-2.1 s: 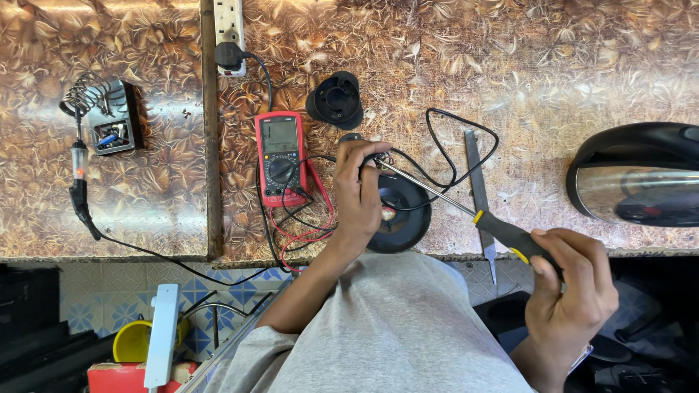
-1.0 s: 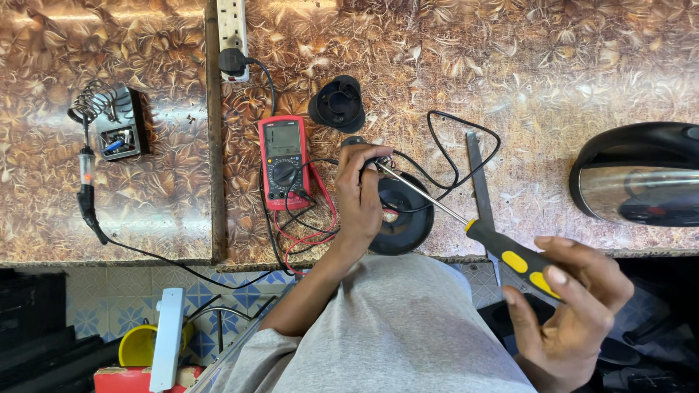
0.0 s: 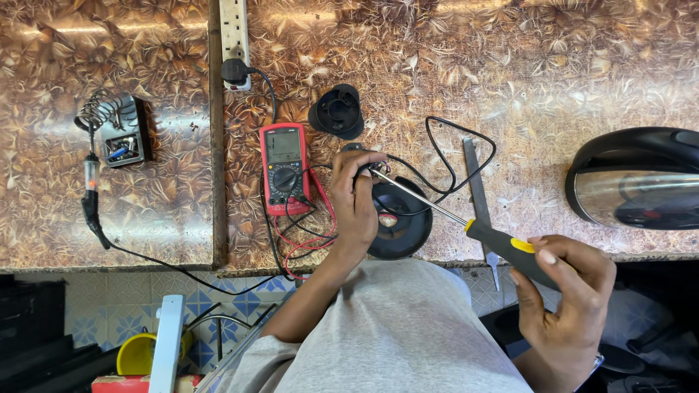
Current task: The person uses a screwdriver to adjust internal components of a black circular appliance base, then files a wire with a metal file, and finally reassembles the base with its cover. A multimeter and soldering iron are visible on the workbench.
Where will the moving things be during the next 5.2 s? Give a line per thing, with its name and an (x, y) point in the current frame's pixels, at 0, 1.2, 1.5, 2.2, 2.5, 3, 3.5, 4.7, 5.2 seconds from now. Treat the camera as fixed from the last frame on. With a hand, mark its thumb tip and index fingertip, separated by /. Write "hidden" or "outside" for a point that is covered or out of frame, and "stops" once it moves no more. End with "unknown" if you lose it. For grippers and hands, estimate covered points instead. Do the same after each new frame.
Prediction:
black and yellow screwdriver: (478, 230) (481, 229) (476, 232) (484, 235) (489, 238) (507, 235) (526, 234) (546, 200) (467, 154)
round black connector with power cord: (370, 170) (370, 171) (371, 172) (373, 178) (376, 179) (384, 175) (378, 177) (380, 183) (368, 179)
left hand: (363, 172)/(384, 158) (362, 172)/(385, 159) (363, 173)/(385, 160) (365, 178)/(390, 166) (370, 180)/(393, 168) (379, 174)/(401, 162) (367, 171)/(388, 162) (366, 165)/(392, 158) (375, 173)/(380, 157)
right hand: (512, 274)/(553, 258) (517, 269)/(527, 238) (517, 276)/(515, 252) (513, 261)/(532, 243) (522, 253)/(535, 243) (546, 247)/(554, 239) (567, 262)/(604, 251) (597, 233)/(616, 220) (489, 180)/(498, 164)

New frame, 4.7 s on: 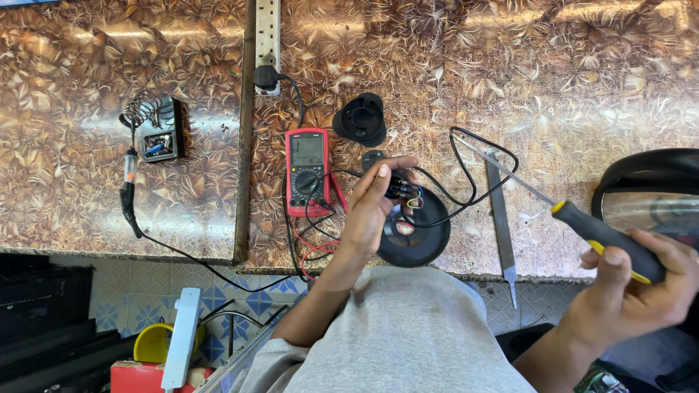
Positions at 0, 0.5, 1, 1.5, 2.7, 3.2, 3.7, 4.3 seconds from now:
black and yellow screwdriver: (568, 213) (488, 163) (462, 139) (476, 136) stops
black plastic connector cover: (359, 119) (359, 119) (359, 119) (359, 119) (401, 157) (450, 209) (423, 171) (412, 183)
round black connector with power cord: (400, 187) (388, 183) (379, 182) (418, 183) (631, 186) (647, 201) (457, 200) (421, 182)
left hand: (387, 169)/(413, 163) (395, 177)/(401, 162) (366, 167)/(389, 169) (370, 150)/(397, 149) (391, 154)/(387, 141) (443, 197)/(447, 188) (421, 178)/(414, 166) (395, 171)/(403, 160)
right hand: (620, 248)/(642, 237) (510, 191)/(520, 175) (475, 176)/(475, 152) (414, 212)/(412, 208) (567, 213)/(550, 193) (579, 220)/(567, 213) (475, 211)/(455, 225) (437, 203)/(444, 207)

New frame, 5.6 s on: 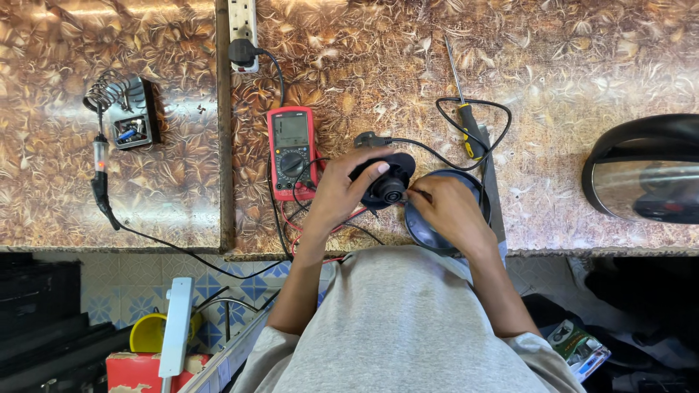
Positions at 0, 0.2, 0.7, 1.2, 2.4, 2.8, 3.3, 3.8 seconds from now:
black plastic connector cover: (383, 177) (385, 180) (377, 172) (380, 175) (384, 178) (381, 175) (380, 158) (383, 161)
round black connector with power cord: (390, 191) (389, 194) (384, 182) (390, 183) (392, 186) (389, 182) (393, 175) (392, 180)
left hand: (385, 163)/(394, 146) (399, 184)/(401, 152) (390, 184)/(383, 139) (371, 162)/(385, 142) (373, 163)/(389, 146) (372, 160)/(383, 143) (385, 169)/(372, 135) (381, 175)/(373, 149)
right hand: (409, 193)/(409, 196) (408, 194)/(413, 201) (398, 192)/(399, 173) (391, 192)/(393, 173) (395, 194)/(395, 175) (392, 191)/(396, 173) (397, 183)/(398, 164) (396, 188)/(403, 173)

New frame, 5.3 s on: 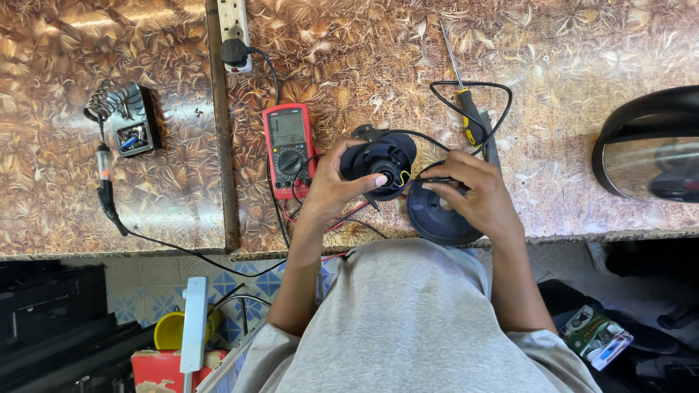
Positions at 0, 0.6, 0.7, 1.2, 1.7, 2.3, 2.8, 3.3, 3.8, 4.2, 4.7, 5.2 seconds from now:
black plastic connector cover: (378, 163) (381, 185) (377, 183) (373, 182) (369, 186) (382, 174) (382, 173) (375, 175) (383, 179) (384, 182) (389, 191) (392, 184)
round black connector with power cord: (384, 175) (388, 193) (384, 190) (382, 185) (378, 190) (393, 185) (395, 186) (389, 187) (395, 194) (395, 199) (396, 207) (401, 200)
left hand: (382, 178)/(368, 143) (388, 196)/(386, 163) (385, 192)/(381, 159) (382, 184)/(374, 152) (379, 188)/(367, 156) (391, 186)/(372, 152) (392, 187)/(374, 150) (386, 187)/(364, 155) (392, 203)/(373, 160) (392, 203)/(377, 161) (393, 215)/(388, 169) (401, 205)/(382, 163)
right hand: (424, 179)/(419, 170) (411, 173)/(408, 165) (406, 170)/(404, 163) (397, 172)/(400, 161) (394, 181)/(392, 164) (414, 176)/(414, 160) (418, 173)/(405, 160) (412, 171)/(399, 164) (413, 176)/(429, 143) (413, 177)/(413, 151) (412, 192)/(415, 175) (416, 178)/(416, 151)

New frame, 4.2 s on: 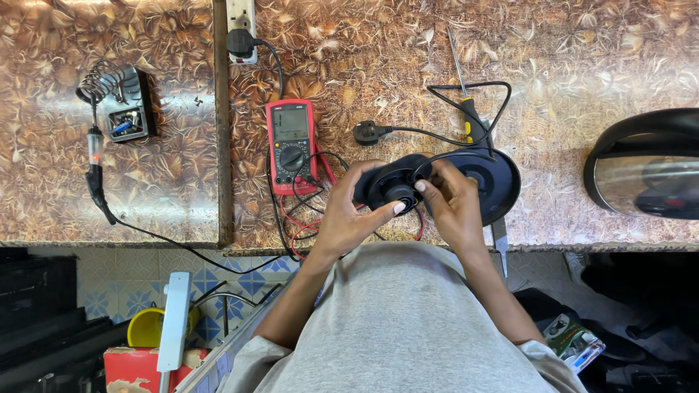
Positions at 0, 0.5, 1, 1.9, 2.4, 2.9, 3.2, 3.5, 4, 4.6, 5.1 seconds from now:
black plastic connector cover: (391, 182) (395, 192) (398, 185) (404, 190) (403, 189) (393, 185) (391, 186) (385, 188) (384, 195) (386, 225) (391, 224)
round black connector with power cord: (401, 200) (401, 208) (407, 201) (413, 203) (412, 204) (403, 199) (402, 200) (396, 201) (395, 212) (397, 244) (394, 249)
left hand: (400, 203)/(386, 160) (400, 215)/(398, 170) (410, 206)/(392, 163) (420, 212)/(400, 168) (419, 213)/(397, 171) (403, 199)/(381, 161) (402, 202)/(380, 161) (398, 202)/(379, 164) (395, 215)/(380, 174) (388, 243)/(390, 217) (392, 223)/(389, 222)
right hand: (418, 180)/(420, 154) (415, 194)/(419, 177) (421, 180)/(422, 154) (429, 177)/(422, 161) (430, 179)/(423, 156) (441, 176)/(427, 145) (426, 180)/(424, 175) (416, 183)/(413, 178) (414, 194)/(419, 162) (406, 224)/(399, 200) (404, 229)/(398, 213)

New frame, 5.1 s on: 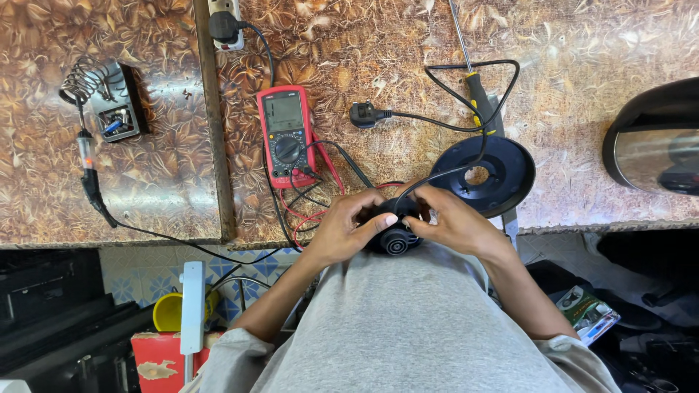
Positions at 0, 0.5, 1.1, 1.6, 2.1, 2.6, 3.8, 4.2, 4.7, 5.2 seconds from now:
black plastic connector cover: (391, 217) (390, 219) (390, 224) (389, 221) (389, 225) (389, 215) (387, 203) (384, 201) (387, 193) (381, 188)
round black connector with power cord: (395, 243) (395, 243) (400, 251) (406, 246) (403, 252) (396, 244) (403, 225) (402, 224) (403, 215) (399, 211)
left hand: (392, 217)/(389, 216) (390, 216)/(384, 216) (394, 231)/(386, 221) (399, 222)/(390, 219) (401, 225)/(393, 224) (391, 215)/(386, 210) (390, 196)/(391, 193) (388, 196)/(384, 193) (391, 187)/(384, 182) (387, 182)/(383, 178)
right hand: (406, 220)/(398, 204) (401, 219)/(394, 206) (396, 226)/(397, 210) (406, 213)/(403, 198) (404, 210)/(412, 202) (405, 216)/(394, 198) (416, 196)/(399, 178) (404, 197)/(398, 182) (401, 185)/(398, 172) (400, 179)/(390, 169)

